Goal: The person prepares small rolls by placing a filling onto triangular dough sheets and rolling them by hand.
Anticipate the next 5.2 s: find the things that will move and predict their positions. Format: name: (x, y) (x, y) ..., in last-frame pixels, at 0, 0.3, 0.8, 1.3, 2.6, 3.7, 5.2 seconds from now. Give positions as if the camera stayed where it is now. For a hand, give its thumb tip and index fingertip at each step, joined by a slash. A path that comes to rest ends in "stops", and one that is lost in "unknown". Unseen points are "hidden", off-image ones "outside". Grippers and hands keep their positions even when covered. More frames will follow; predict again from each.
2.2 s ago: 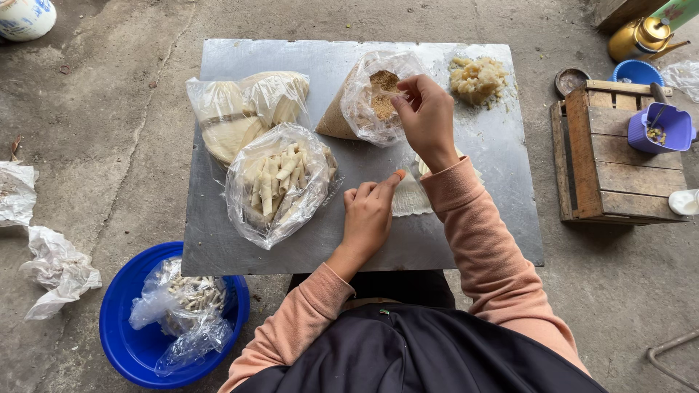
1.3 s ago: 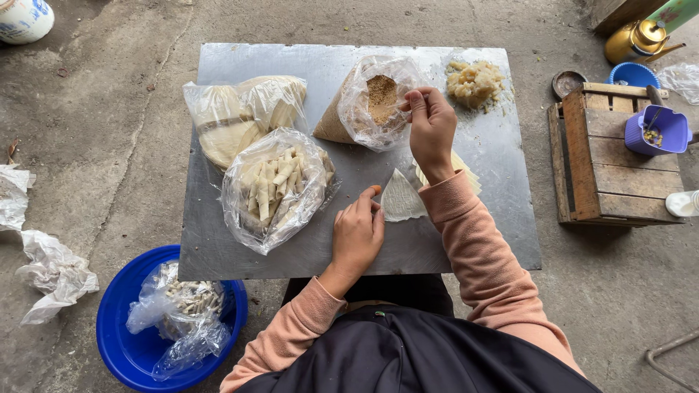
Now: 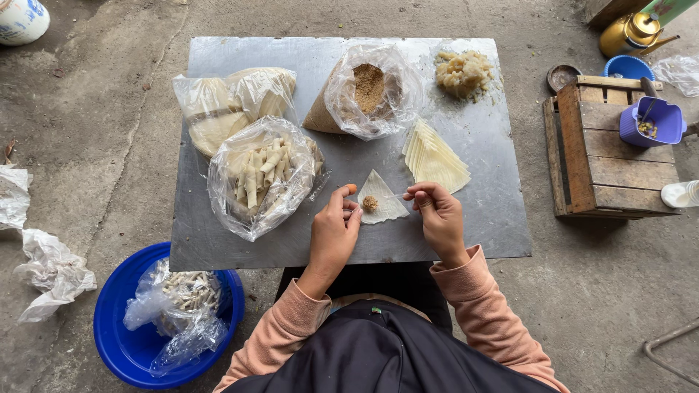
triangular dough sheet: (379, 201) (379, 200) (374, 199) (371, 198) (366, 193) (367, 189) (370, 185)
small clear plastic spoon: (390, 199) (396, 205) (423, 129) hidden hidden hidden hidden
left hand: (360, 209)/(353, 189) (360, 208)/(353, 187) (361, 204)/(355, 188) (367, 210)/(360, 187) (365, 209)/(367, 194) (367, 201)/(365, 177) (371, 193)/(370, 179)
right hand: (416, 193)/(410, 191) (426, 205)/(417, 203) (446, 140)/(440, 132) (399, 189)/(408, 178) (375, 222)/(375, 207) (375, 203)/(382, 196) (378, 193)/(382, 188)

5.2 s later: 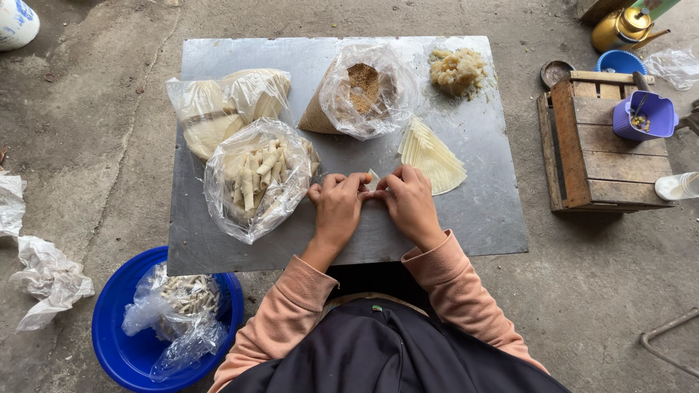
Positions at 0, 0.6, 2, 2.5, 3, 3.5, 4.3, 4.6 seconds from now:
triangular dough sheet: hidden hidden hidden hidden (435, 175) (381, 196) stops
left hand: (370, 193)/(369, 179) (368, 191)/(368, 174) (376, 187)/(369, 159) (304, 176)/(286, 154) (329, 188)/(318, 168) (370, 201)/(355, 179) (370, 211)/(354, 183) (369, 210)/(354, 183)
right hand: (377, 193)/(382, 188) (377, 192)/(380, 184) (390, 183)/(404, 168) (444, 169)/(447, 164) (429, 172)/(432, 170) (384, 158)/(392, 149) (361, 82)/(359, 76) (369, 83)/(363, 81)

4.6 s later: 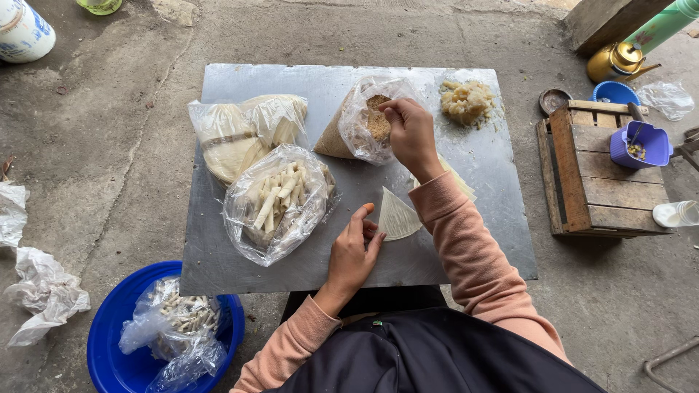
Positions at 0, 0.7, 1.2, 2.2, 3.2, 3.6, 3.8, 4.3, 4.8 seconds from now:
triangular dough sheet: (398, 217) (398, 217) (398, 217) (397, 220) (394, 213) (393, 213) (392, 212) (385, 207) (390, 208)
small clear plastic spoon: (381, 112) (428, 176) (408, 220) hidden hidden hidden hidden hidden hidden
spoonful of brown filling: hidden (409, 178) (389, 224) (398, 227) hidden hidden hidden hidden hidden
left hand: (384, 233)/(371, 205) (377, 226)/(366, 204) (377, 227)/(367, 202) (386, 226)/(377, 202) (390, 227)/(383, 203) (388, 241)/(394, 220) (387, 227)/(389, 212) (383, 219)/(375, 199) (387, 228)/(390, 212)
right hand: (388, 110)/(381, 107) (469, 176)/(456, 173) (433, 220)/(424, 218) (402, 155)/(422, 112) (399, 231)/(398, 224) (403, 235)/(394, 225) (396, 242)/(394, 226) (388, 221)/(399, 214) (397, 226)/(397, 221)

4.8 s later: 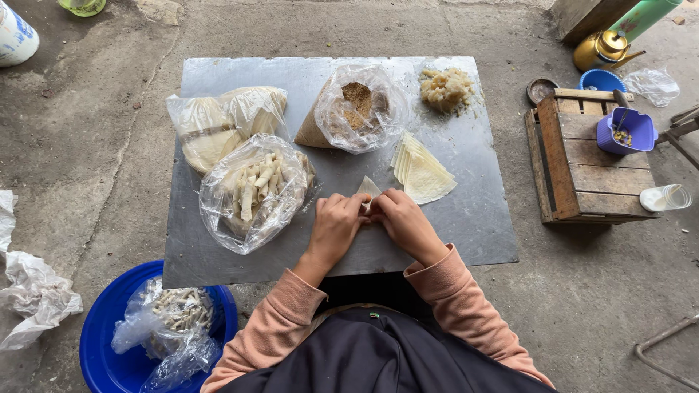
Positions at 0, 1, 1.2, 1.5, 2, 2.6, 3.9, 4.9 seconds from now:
clear plastic bag of rolls: (257, 192) (257, 192) (257, 192) (257, 192) (257, 192) (257, 192) (257, 192) (242, 192)
left hand: (365, 216)/(367, 200) (365, 207)/(366, 191) (363, 207)/(366, 191) (361, 205)/(359, 188) (363, 204)/(366, 192) (362, 198)/(362, 185) (359, 182)/(343, 157) (196, 182)/(175, 159)
right hand: (375, 213)/(375, 209) (374, 210)/(376, 205) (375, 209)/(375, 204) (373, 208)/(376, 205) (375, 210)/(376, 207) (372, 201)/(375, 197) (368, 183)/(376, 171) (234, 181)/(221, 167)

